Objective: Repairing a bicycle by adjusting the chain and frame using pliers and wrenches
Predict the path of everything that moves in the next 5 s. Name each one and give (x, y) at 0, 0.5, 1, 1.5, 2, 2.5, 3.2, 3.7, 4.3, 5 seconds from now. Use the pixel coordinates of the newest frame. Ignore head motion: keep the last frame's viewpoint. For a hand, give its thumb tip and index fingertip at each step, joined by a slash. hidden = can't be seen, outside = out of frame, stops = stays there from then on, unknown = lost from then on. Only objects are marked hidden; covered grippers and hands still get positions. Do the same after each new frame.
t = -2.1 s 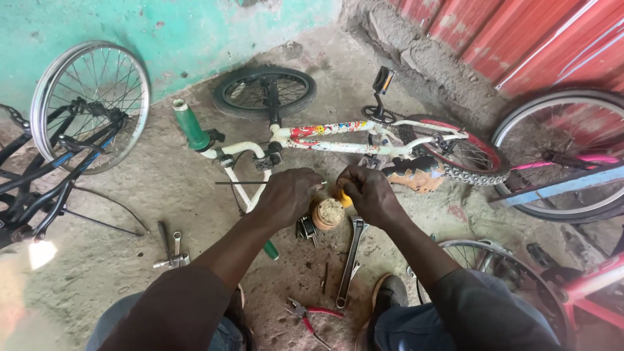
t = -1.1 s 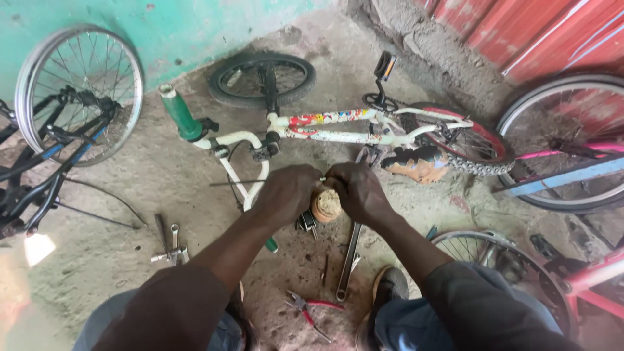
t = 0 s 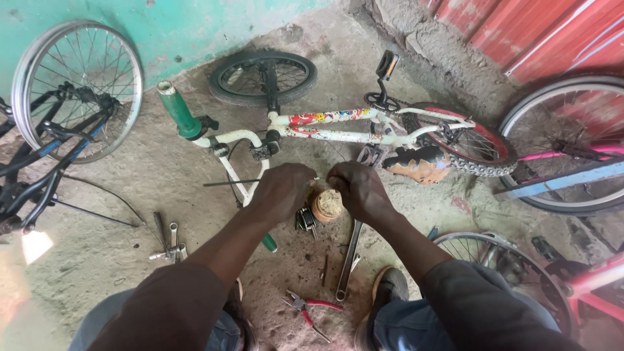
black brake cable housing: (253, 180) (256, 181) (254, 171) (255, 159) (255, 147) (271, 150) (272, 143) (279, 149) (288, 155) (291, 151)
left hand: (309, 180)/(314, 175) (312, 177)/(316, 173) (309, 171)/(312, 168) (312, 157)/(316, 150) (318, 153)/(317, 154) (323, 150)/(325, 153) (323, 148)/(327, 153) (336, 160)/(337, 179) (336, 163)/(336, 166) (336, 161)/(337, 164)
right hand: (327, 176)/(332, 184) (328, 179)/(331, 182) (330, 175)/(329, 173) (324, 162)/(325, 165) (337, 155)/(336, 159) (336, 152)/(335, 157) (338, 154)/(338, 159) (346, 160)/(343, 162) (347, 160)/(350, 169) (347, 158)/(349, 167)

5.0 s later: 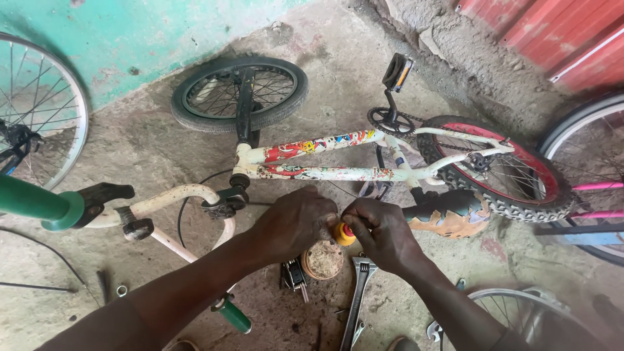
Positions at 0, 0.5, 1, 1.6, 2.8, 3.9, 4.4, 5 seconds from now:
black brake cable housing: (265, 204) (266, 200) (266, 213) (242, 222) (253, 221) (267, 205) stops
left hand: (331, 217)/(333, 219) (331, 219)/(337, 212) (331, 218)/(330, 239) (329, 229)/(323, 247) (337, 219)/(335, 230) stops
right hand: (347, 216)/(350, 227) (348, 211)/(349, 227) (348, 226)/(347, 228) (352, 227)/(347, 224) (357, 222)/(363, 236) (355, 224)/(358, 237) (351, 221)/(353, 234) (351, 223)/(352, 234)

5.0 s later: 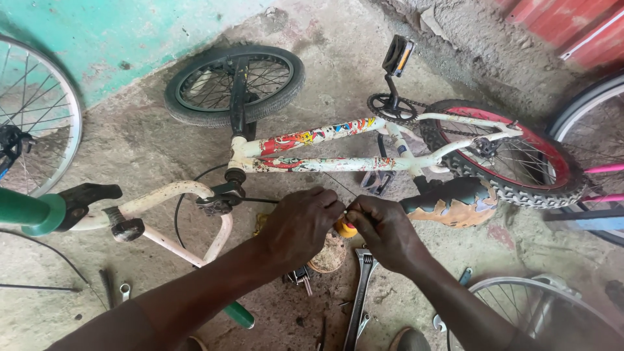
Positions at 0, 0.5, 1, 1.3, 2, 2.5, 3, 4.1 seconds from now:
black brake cable housing: (269, 201) (269, 205) (303, 217) (299, 277) (298, 320) (297, 346) (291, 322) (303, 309)
left hand: (338, 219)/(333, 222) (337, 216)/(334, 222) (300, 161)/(319, 161) (311, 199)/(331, 205) (334, 224)/(347, 236) (277, 289)/(281, 288) (266, 261)/(272, 254) (281, 251)/(288, 242)
right hand: (352, 216)/(353, 228) (350, 212)/(349, 222) (345, 242)/(335, 244) (339, 273)/(331, 273) (339, 343)/(333, 342) outside outside outside

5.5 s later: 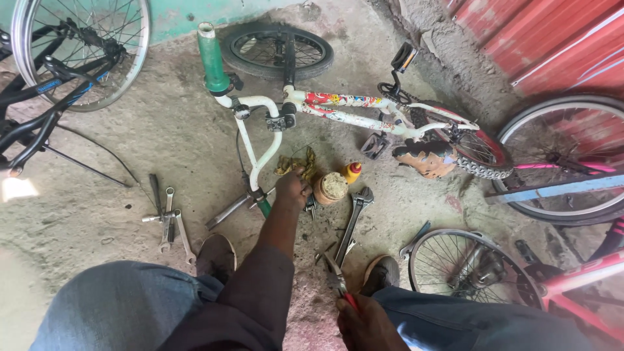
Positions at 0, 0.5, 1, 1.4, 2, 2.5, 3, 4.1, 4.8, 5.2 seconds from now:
white child's bicycle with stickers: (344, 117) (344, 117) (344, 117) (351, 116) (399, 53) (410, 45) (421, 33) (377, 26) (386, 25) (381, 31)
black brake cable housing: (310, 209) (315, 223) hidden hidden hidden hidden hidden (386, 130) (394, 119) (396, 119)
red-handled pliers: (341, 286) (310, 296) hidden hidden hidden hidden hidden hidden hidden hidden
left hand: (294, 173)/(300, 166) (311, 177)/(315, 177) (265, 209)/(241, 211) (255, 200)/(250, 207) outside outside outside (395, 82)/(388, 88) (373, 78)/(376, 71) (378, 80)/(383, 70)
right hand: (339, 304)/(338, 316) (323, 302)/(332, 308) (440, 182)/(431, 194) (447, 160)/(437, 162) (485, 108)/(469, 118) (479, 109)/(461, 118) (476, 98)/(458, 110) (431, 97)/(460, 80) (432, 98)/(465, 73) (440, 97)/(469, 75)

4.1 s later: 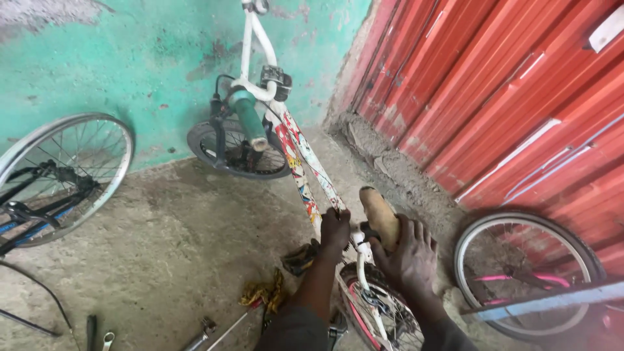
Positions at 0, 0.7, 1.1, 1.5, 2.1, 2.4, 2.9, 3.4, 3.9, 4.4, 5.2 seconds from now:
white child's bicycle with stickers: (317, 175) (322, 179) (323, 180) (323, 182) (324, 183) (322, 180) (322, 178) (322, 177) (325, 180) (321, 196) (326, 186)
black brake cable housing: (343, 255) (352, 243) (354, 243) (354, 245) (355, 245) (355, 246) (354, 246) (354, 244) (360, 261) (362, 264) (365, 269)
left hand: (347, 211)/(343, 214) (329, 205)/(331, 199) (334, 206)/(338, 198) (342, 208)/(349, 202) (341, 212)/(341, 205) (338, 212)/(338, 205) (336, 212)/(335, 204) (342, 210)/(341, 203) (346, 225)/(342, 213) (349, 229)/(345, 216) (352, 228)/(345, 209)
right hand: (371, 236)/(397, 219) (374, 235)/(400, 213) (382, 234)/(406, 212) (380, 231)/(403, 211) (382, 231)/(405, 212) (382, 231)/(404, 211) (384, 231)/(405, 212) (384, 231)/(405, 212) (385, 230)/(407, 211) (390, 269)/(412, 252) (373, 301)/(372, 301)

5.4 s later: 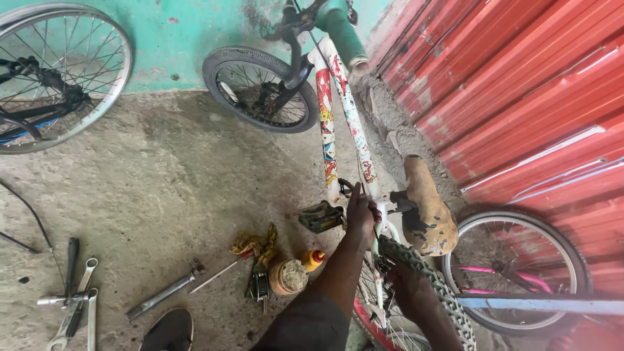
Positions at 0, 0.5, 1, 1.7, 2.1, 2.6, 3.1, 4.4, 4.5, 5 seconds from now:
white child's bicycle with stickers: (359, 146) (355, 144) (357, 148) (360, 148) (361, 146) (361, 145) (360, 145) (366, 164) stops
left hand: (365, 199)/(360, 183) (361, 186)/(360, 175) (361, 186)/(361, 175) (367, 187)/(364, 175) (368, 188)/(370, 179) (367, 183)/(372, 179) (363, 183)/(368, 178) (376, 245)/(380, 237) (379, 251)/(384, 240) (383, 270)/(383, 248)
right hand: (394, 275)/(390, 281) (407, 286)/(403, 294) (405, 286)/(402, 293) (406, 283)/(402, 287) (409, 286)/(405, 292) (401, 287)/(397, 295) (399, 288)/(397, 296) (408, 283)/(399, 284) (412, 279)/(403, 282) (435, 265)/(425, 270)

